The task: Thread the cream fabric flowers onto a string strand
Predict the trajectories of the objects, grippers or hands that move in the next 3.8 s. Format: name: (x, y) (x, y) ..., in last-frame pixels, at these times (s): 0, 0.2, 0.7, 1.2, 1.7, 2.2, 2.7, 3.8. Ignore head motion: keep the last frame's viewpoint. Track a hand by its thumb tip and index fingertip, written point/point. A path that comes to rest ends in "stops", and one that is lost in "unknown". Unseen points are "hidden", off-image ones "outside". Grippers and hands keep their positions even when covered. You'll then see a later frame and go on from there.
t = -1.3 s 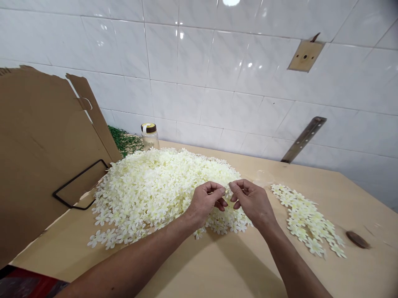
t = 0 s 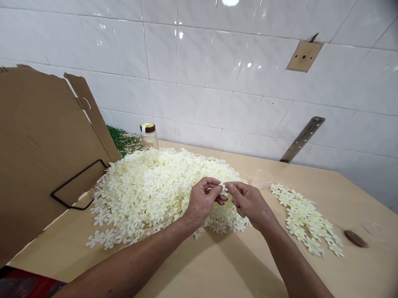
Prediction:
left hand: (224, 186)/(220, 185) (225, 188)/(221, 186) (224, 184)/(223, 191) (223, 183)/(224, 190) (221, 181)/(223, 189) (224, 184)/(225, 191) (225, 185)/(222, 191) (219, 181)/(216, 182)
right hand: (228, 186)/(224, 191) (225, 188)/(224, 196) (227, 188)/(231, 199) (227, 188)/(229, 198) (228, 188)/(234, 201) (232, 182)/(235, 199) (225, 191)/(227, 200) (229, 185)/(227, 179)

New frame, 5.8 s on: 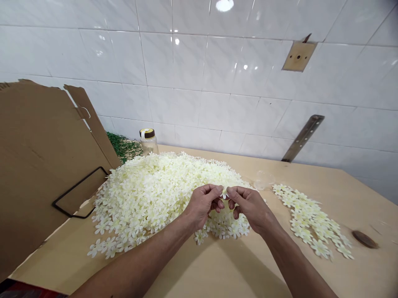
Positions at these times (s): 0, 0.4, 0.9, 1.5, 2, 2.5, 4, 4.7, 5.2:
thin clear string: (225, 190) (224, 190) (226, 190) (227, 192) (226, 190) (225, 188) (229, 183) (225, 186) (224, 189)
left hand: (225, 186)/(223, 194) (225, 187)/(223, 194) (226, 187)/(224, 195) (228, 191)/(224, 197) (226, 188)/(223, 193) (224, 186)/(221, 192) (221, 182)/(218, 188) (224, 185)/(224, 189) (226, 187)/(223, 194)
right hand: (228, 189)/(227, 202) (226, 190)/(230, 202) (229, 190)/(232, 202) (230, 193)/(232, 203) (227, 193)/(231, 200) (230, 193)/(233, 203) (240, 182)/(243, 196) (226, 190)/(225, 198) (226, 190)/(230, 200)

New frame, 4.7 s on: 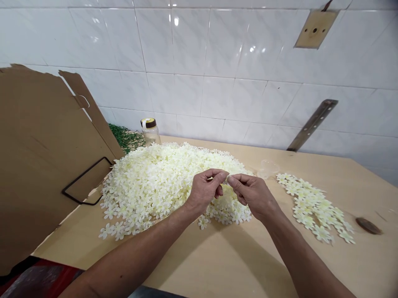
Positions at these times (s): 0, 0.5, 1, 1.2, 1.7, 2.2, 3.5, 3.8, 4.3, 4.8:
left hand: (228, 174)/(227, 178) (229, 176)/(226, 182) (229, 175)/(223, 179) (229, 175)/(226, 180) (230, 177)/(226, 182) (229, 177)/(228, 178) (227, 176)/(226, 174) (225, 178)/(225, 175) (224, 174)/(223, 174) (231, 177)/(227, 186)
right hand: (229, 178)/(228, 186) (229, 178)/(233, 188) (229, 178)/(228, 185) (228, 179)/(232, 188) (231, 178)/(234, 191) (232, 177)/(235, 190) (233, 177)/(230, 187) (229, 178)/(227, 185) (233, 175)/(237, 189) (233, 177)/(238, 193)

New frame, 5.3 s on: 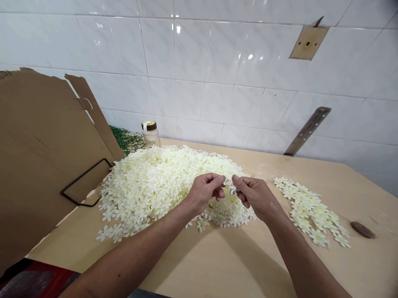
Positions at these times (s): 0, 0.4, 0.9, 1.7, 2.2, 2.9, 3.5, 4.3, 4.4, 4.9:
cream fabric flower: hidden hidden hidden hidden hidden (291, 192) (304, 187) (293, 189) (289, 187) (286, 185)
thin clear string: (228, 178) (230, 175) (228, 182) (267, 255) (262, 248) (261, 242) stops
left hand: (227, 177)/(224, 185) (224, 176)/(220, 184) (227, 180)/(225, 187) (263, 257)/(260, 259) (259, 248)/(256, 253) (259, 240)/(252, 248) stops
right hand: (233, 177)/(241, 195) (238, 174)/(237, 172) (229, 182)/(231, 188) (274, 171)/(275, 179) (285, 195)/(287, 192) (295, 195)/(293, 201) (311, 181)/(302, 183) (287, 185)/(285, 189) (285, 186)/(282, 190) (282, 183)/(278, 191)

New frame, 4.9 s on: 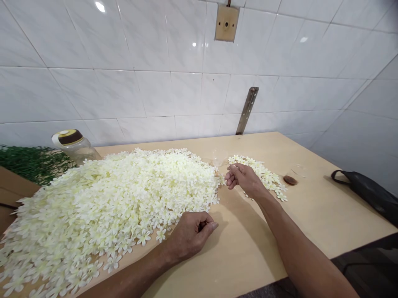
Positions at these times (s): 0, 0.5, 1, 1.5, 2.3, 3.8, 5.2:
cream fabric flower: (233, 166) (215, 170) (215, 168) (213, 170) (202, 162) (209, 172) (208, 168)
thin clear string: (218, 224) (218, 226) (218, 225) (210, 216) (205, 164) (215, 170) (207, 168)
left hand: (215, 224)/(212, 233) (214, 225)/(212, 235) (214, 225)/(212, 235) (206, 218)/(209, 218) (203, 164)/(204, 166) (213, 178)/(216, 166) (206, 163)/(209, 181)
right hand: (229, 165)/(229, 172) (219, 170)/(219, 168) (223, 166)/(220, 166) (217, 169)/(212, 180) (206, 161)/(204, 180) (214, 171)/(213, 188) (211, 170)/(211, 177)

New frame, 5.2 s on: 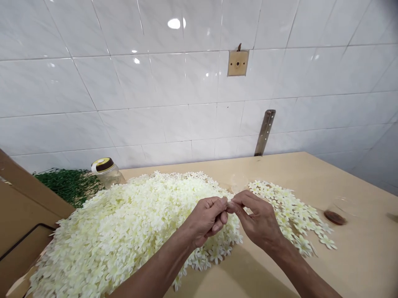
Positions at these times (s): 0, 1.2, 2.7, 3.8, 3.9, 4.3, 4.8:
cream fabric flower: (229, 202) (224, 202) (224, 200) (226, 204) (225, 204) (230, 201) (240, 214)
thin clear string: (228, 202) (224, 200) (221, 197) (225, 200) (224, 199) (221, 197) (220, 190)
left hand: (227, 196)/(230, 216) (228, 200)/(223, 199) (223, 195)/(222, 204) (227, 198)/(224, 207) (225, 198)/(223, 207) (216, 193)/(213, 201) (210, 192)/(209, 199)
right hand: (232, 205)/(232, 212) (228, 204)/(225, 199) (232, 203)/(227, 194) (231, 200)/(230, 205) (230, 200)/(229, 205) (232, 196)/(230, 207) (238, 189)/(237, 186)

